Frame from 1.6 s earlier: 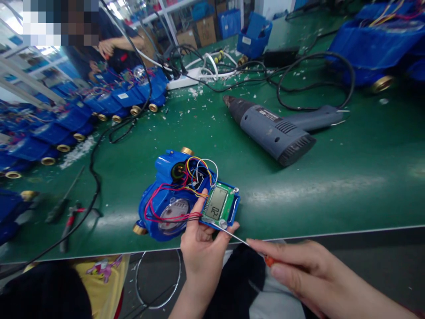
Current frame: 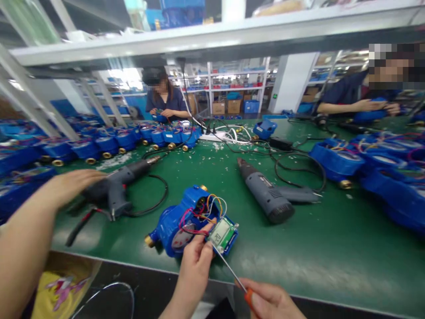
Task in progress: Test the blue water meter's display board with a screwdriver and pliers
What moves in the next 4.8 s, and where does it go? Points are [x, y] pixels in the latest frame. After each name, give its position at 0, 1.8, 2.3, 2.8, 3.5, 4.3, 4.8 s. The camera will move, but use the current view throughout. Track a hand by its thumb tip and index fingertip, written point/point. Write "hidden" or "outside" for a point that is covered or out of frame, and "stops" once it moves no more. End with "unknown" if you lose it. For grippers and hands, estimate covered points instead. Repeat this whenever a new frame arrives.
blue water meter body: [181, 225] hidden [205, 210] [175, 225] [190, 220] stops
green LCD display board in blue holder: [222, 235] hidden hidden [218, 235] [228, 229] stops
red and grey cutting pliers: [86, 220] [80, 224] [80, 254] [182, 232] [290, 268] [246, 251] [242, 251]

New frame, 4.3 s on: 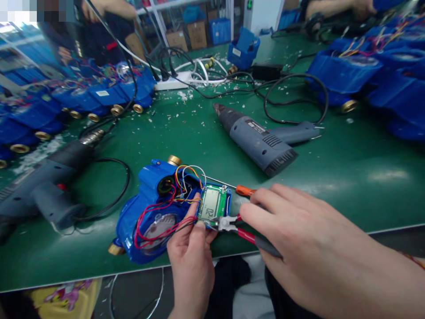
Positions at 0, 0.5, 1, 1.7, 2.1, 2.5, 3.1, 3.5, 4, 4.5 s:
green LCD display board in blue holder: [214, 206] [213, 206] [212, 206] [215, 208] [214, 211] [213, 214] [214, 217] [219, 216] [226, 217] [214, 218]
red and grey cutting pliers: [242, 229] [238, 232] [221, 219] [231, 228] [236, 233] [239, 237] [242, 234] [245, 231] [246, 229] hidden
left hand: [205, 213]/[198, 198] [207, 215]/[198, 198] [206, 217]/[204, 206] [207, 219]/[190, 198] [231, 228]/[198, 202] [229, 230]/[196, 204] [230, 232]/[196, 204] [230, 231]/[203, 205] [232, 231]/[206, 207] [223, 224]/[195, 205]
right hand: [266, 238]/[251, 234] [265, 241]/[248, 238] [227, 221]/[246, 233] [246, 231]/[244, 233] [258, 234]/[234, 220] [259, 238]/[235, 232] [264, 254]/[247, 257] [278, 243]/[248, 252] [287, 231]/[277, 246] unknown

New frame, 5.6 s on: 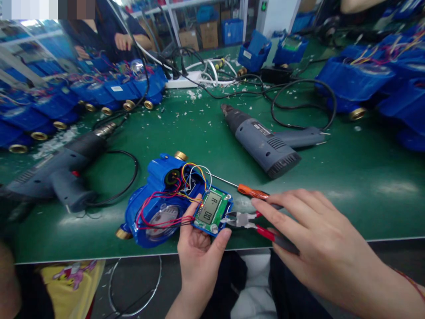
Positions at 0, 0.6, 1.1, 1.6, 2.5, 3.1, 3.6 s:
red and grey cutting pliers: [258, 224] [243, 221] [231, 233] [232, 230] [247, 290] [223, 229] [230, 234]
right hand: [273, 223]/[254, 206] [256, 217]/[240, 198] [242, 227]/[228, 212] [246, 222]/[231, 210] [265, 263]/[241, 265] [236, 226]/[222, 208] [247, 229]/[228, 219]

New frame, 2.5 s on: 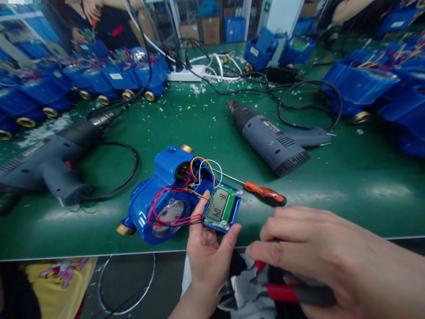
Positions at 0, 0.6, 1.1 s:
red and grey cutting pliers: [266, 288] [238, 224] [242, 231]
right hand: [283, 261]/[258, 262] [254, 222]/[234, 204] [260, 226]/[239, 216]

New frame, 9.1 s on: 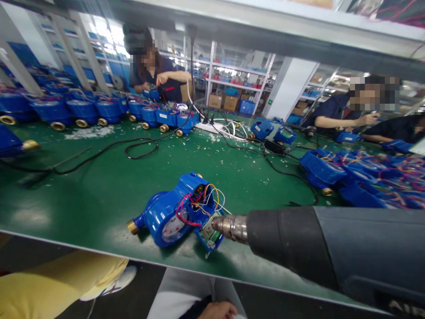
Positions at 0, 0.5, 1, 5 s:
orange-handled screwdriver: hidden [242, 224] [242, 224] [254, 286]
grey heat gun: [339, 248] [247, 173] [231, 171] [231, 171]
right hand: [224, 213]/[235, 240] [250, 177]/[249, 171] [258, 195]/[253, 185] [271, 294]/[251, 274]

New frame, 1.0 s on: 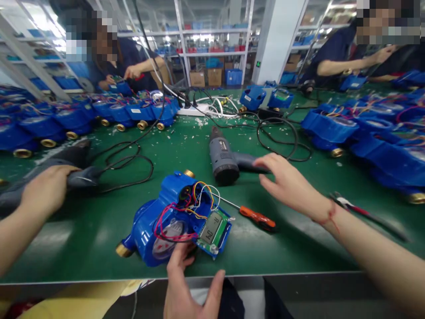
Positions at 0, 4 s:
orange-handled screwdriver: [247, 213] [270, 293]
left hand: [216, 265]/[184, 240] [218, 247]/[198, 220]
right hand: [260, 177]/[252, 168] [291, 306]/[264, 278]

